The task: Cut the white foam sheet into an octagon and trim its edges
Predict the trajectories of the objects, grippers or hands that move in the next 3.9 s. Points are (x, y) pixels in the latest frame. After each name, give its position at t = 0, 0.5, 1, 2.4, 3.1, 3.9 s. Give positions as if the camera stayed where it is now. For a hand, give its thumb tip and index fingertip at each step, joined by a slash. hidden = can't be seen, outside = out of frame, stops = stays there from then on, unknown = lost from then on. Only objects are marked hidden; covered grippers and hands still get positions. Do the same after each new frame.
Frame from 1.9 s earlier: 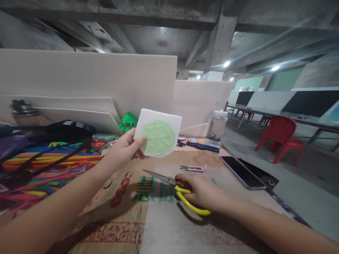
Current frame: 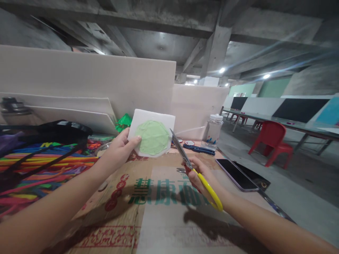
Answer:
white foam sheet with green paper patch: (151, 135) (152, 135) (152, 135) (158, 143) (155, 140) (156, 140)
left hand: (144, 136)/(143, 133) (143, 136)/(144, 133) (144, 136)/(144, 133) (149, 144)/(148, 140) (147, 141)/(147, 137) (147, 142)/(147, 139)

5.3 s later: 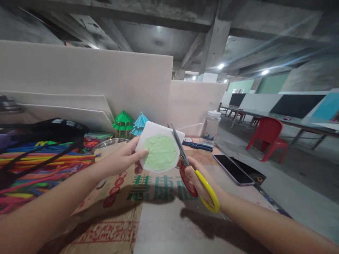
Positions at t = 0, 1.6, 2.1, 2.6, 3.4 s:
white foam sheet with green paper patch: (160, 148) (117, 106) (115, 104) (119, 108) (153, 142)
scissors with red and yellow handles: (188, 165) (172, 180) stops
left hand: (149, 150)/(151, 143) (107, 108)/(112, 103) (103, 105)/(108, 102) (109, 107)/(112, 104) (147, 142)/(143, 134)
right hand: (184, 167)/(180, 169) (151, 131)/(152, 129) unknown

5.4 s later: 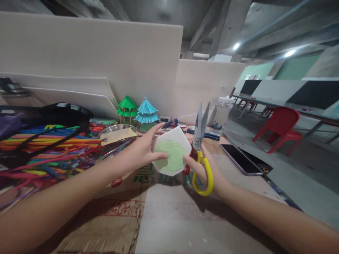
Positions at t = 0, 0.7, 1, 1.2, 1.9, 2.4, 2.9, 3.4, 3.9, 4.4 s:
white foam sheet with green paper patch: (171, 152) (166, 162) (167, 162) (168, 160) (168, 158) (176, 142) (150, 113) (150, 117) stops
scissors with red and yellow handles: (199, 151) (194, 155) (194, 155) (195, 156) (196, 153) (209, 144) (192, 154) stops
left hand: (169, 156)/(167, 127) (165, 150)/(162, 147) (167, 156)/(169, 135) (166, 150)/(170, 146) (150, 135)/(152, 142) (169, 146)/(171, 140) (143, 115)/(143, 108) (145, 117)/(145, 109) (144, 117)/(144, 110) (146, 118)/(145, 112)
right hand: (184, 156)/(185, 145) (180, 163)/(181, 154) (180, 164)/(181, 154) (181, 164)/(182, 154) (182, 160)/(184, 153) (191, 150)/(195, 138) (186, 157)/(182, 156) (183, 158)/(181, 156) stops

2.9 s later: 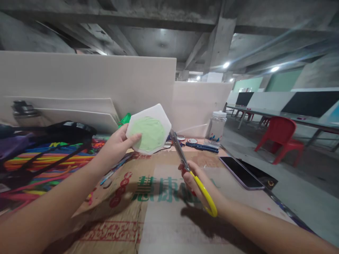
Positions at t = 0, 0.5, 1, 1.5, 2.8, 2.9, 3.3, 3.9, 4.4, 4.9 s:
white foam sheet with green paper patch: (149, 131) (149, 134) (149, 134) (150, 136) (150, 136) (150, 136) (153, 140) (155, 143) (158, 147) (161, 154)
left hand: (143, 133)/(143, 126) (144, 135)/(144, 127) (143, 135)/(143, 128) (145, 136)/(145, 130) (145, 137)/(145, 130) (145, 137)/(145, 130) (148, 142)/(148, 135) (150, 145)/(151, 138) (154, 147)/(153, 143) (157, 154)/(157, 146)

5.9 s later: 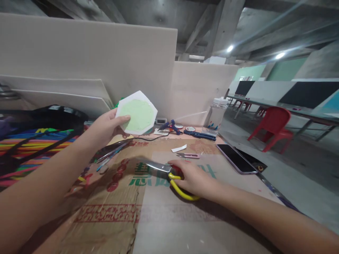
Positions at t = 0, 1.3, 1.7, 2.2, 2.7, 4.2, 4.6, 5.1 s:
white foam sheet with green paper patch: (136, 114) (145, 125) (147, 125) (148, 124) (141, 121) (142, 123) (141, 123) (145, 127)
scissors with red and yellow handles: (171, 172) (165, 173) (166, 172) (165, 169) (178, 146) (178, 152) stops
left hand: (133, 117)/(135, 115) (138, 119)/(139, 119) (141, 120)/(141, 120) (142, 122)/(143, 117) (135, 119)/(135, 112) (136, 121)/(137, 115) (136, 121)/(137, 115) (139, 125)/(141, 116)
right hand: (173, 180)/(168, 165) (190, 175)/(186, 172) (182, 184)/(168, 171) (178, 178)/(164, 164) (169, 151)/(170, 144) (167, 154)/(170, 155) stops

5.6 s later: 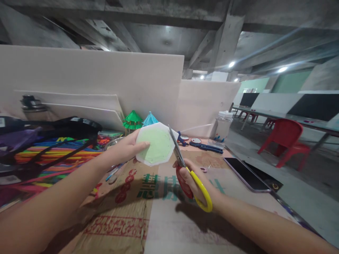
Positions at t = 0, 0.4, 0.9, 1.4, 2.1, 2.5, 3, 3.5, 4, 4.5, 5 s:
white foam sheet with green paper patch: (156, 144) (159, 141) (150, 139) (151, 139) (149, 130) (147, 129) (148, 129) (149, 132) (151, 134) (150, 132) (148, 131)
scissors with red and yellow handles: (185, 167) (187, 164) (186, 167) (185, 167) (172, 186) stops
small white foam triangle: hidden hidden hidden hidden (170, 166) (170, 164) (209, 169) hidden hidden hidden hidden
left hand: (151, 142)/(153, 132) (154, 139)/(156, 139) (146, 132)/(149, 129) (146, 135)/(150, 129) (141, 129)/(145, 126) (141, 128)/(144, 123) (142, 128)/(145, 122) (145, 130)/(147, 124) (146, 131)/(148, 127) (145, 130)/(147, 125) (144, 130)/(145, 125)
right hand: (179, 168)/(175, 169) (178, 166)/(179, 168) (175, 170)/(178, 170) (173, 170)/(176, 170) (177, 188)/(171, 183) (171, 164)/(170, 165) (213, 172)/(207, 169) (208, 164)/(208, 167) (217, 166)/(215, 168) (208, 167)/(208, 168) (229, 197)/(215, 180)

